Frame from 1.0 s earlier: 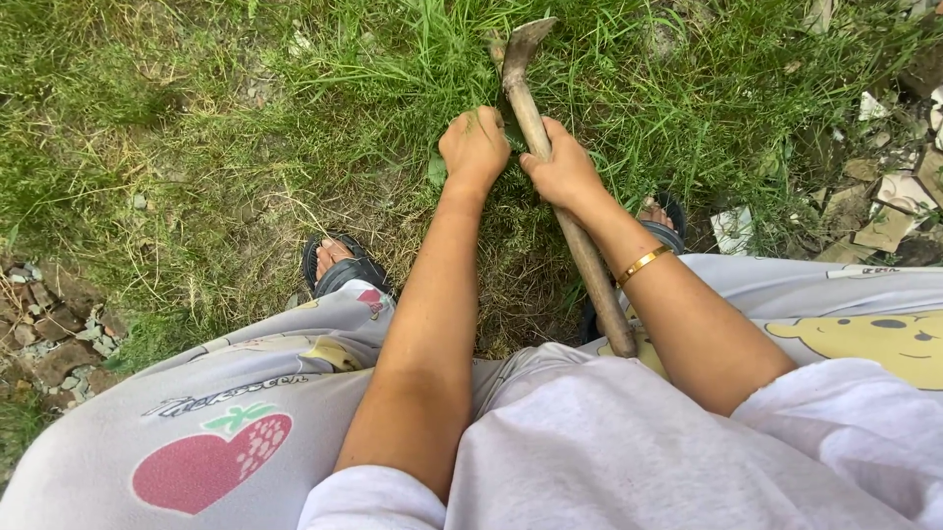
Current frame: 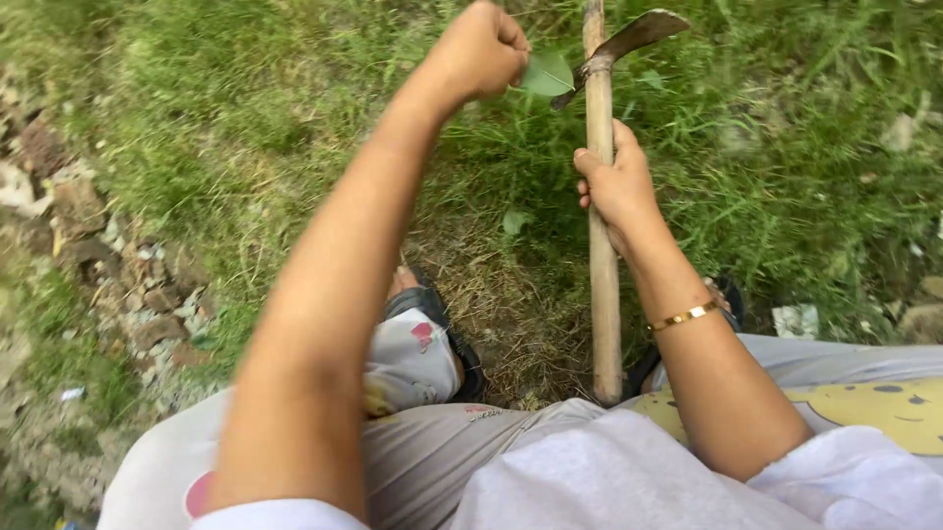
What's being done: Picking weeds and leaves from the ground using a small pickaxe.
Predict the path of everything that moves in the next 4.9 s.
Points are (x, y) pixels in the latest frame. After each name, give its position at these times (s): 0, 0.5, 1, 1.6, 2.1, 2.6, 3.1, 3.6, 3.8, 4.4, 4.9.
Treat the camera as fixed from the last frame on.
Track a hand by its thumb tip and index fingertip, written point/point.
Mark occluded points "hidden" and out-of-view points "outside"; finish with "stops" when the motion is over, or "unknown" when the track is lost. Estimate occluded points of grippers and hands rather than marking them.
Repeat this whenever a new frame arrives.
small wooden-handled pickaxe: (601, 184) (457, 209) (411, 213) (526, 177) (688, 244) (625, 237) (617, 225) stops
broad green leaf: (547, 74) (245, 143) (223, 284) hidden hidden hidden hidden hidden hidden hidden hidden
left hand: (517, 52)/(518, 54) (229, 159)/(225, 158) (214, 297)/(215, 295) (160, 122)/(159, 117) (584, 213)/(583, 212) (563, 208)/(573, 168) (570, 209)/(571, 177) (572, 203)/(572, 182) (568, 204)/(572, 183) stops
right hand: (575, 153)/(594, 118) (418, 204)/(415, 178) (379, 212)/(383, 193) (491, 138)/(491, 115) (654, 189)/(662, 194) (604, 207)/(629, 195) (595, 196)/(611, 187) (597, 198)/(615, 184) (592, 197)/(609, 178) stops

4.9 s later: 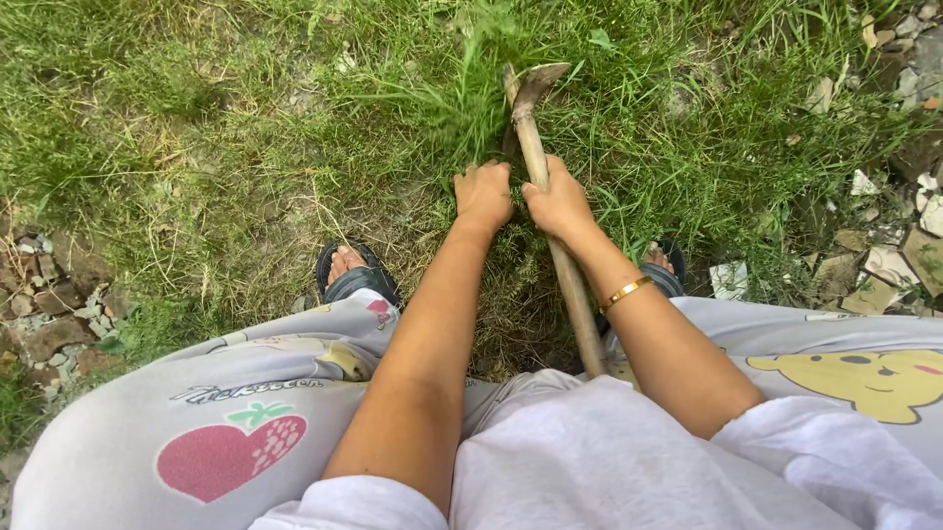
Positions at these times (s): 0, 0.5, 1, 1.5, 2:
left hand: (501, 194)/(505, 181) (501, 199)/(505, 169) (502, 194)/(496, 149) (503, 197)/(502, 159) (511, 143)/(512, 123)

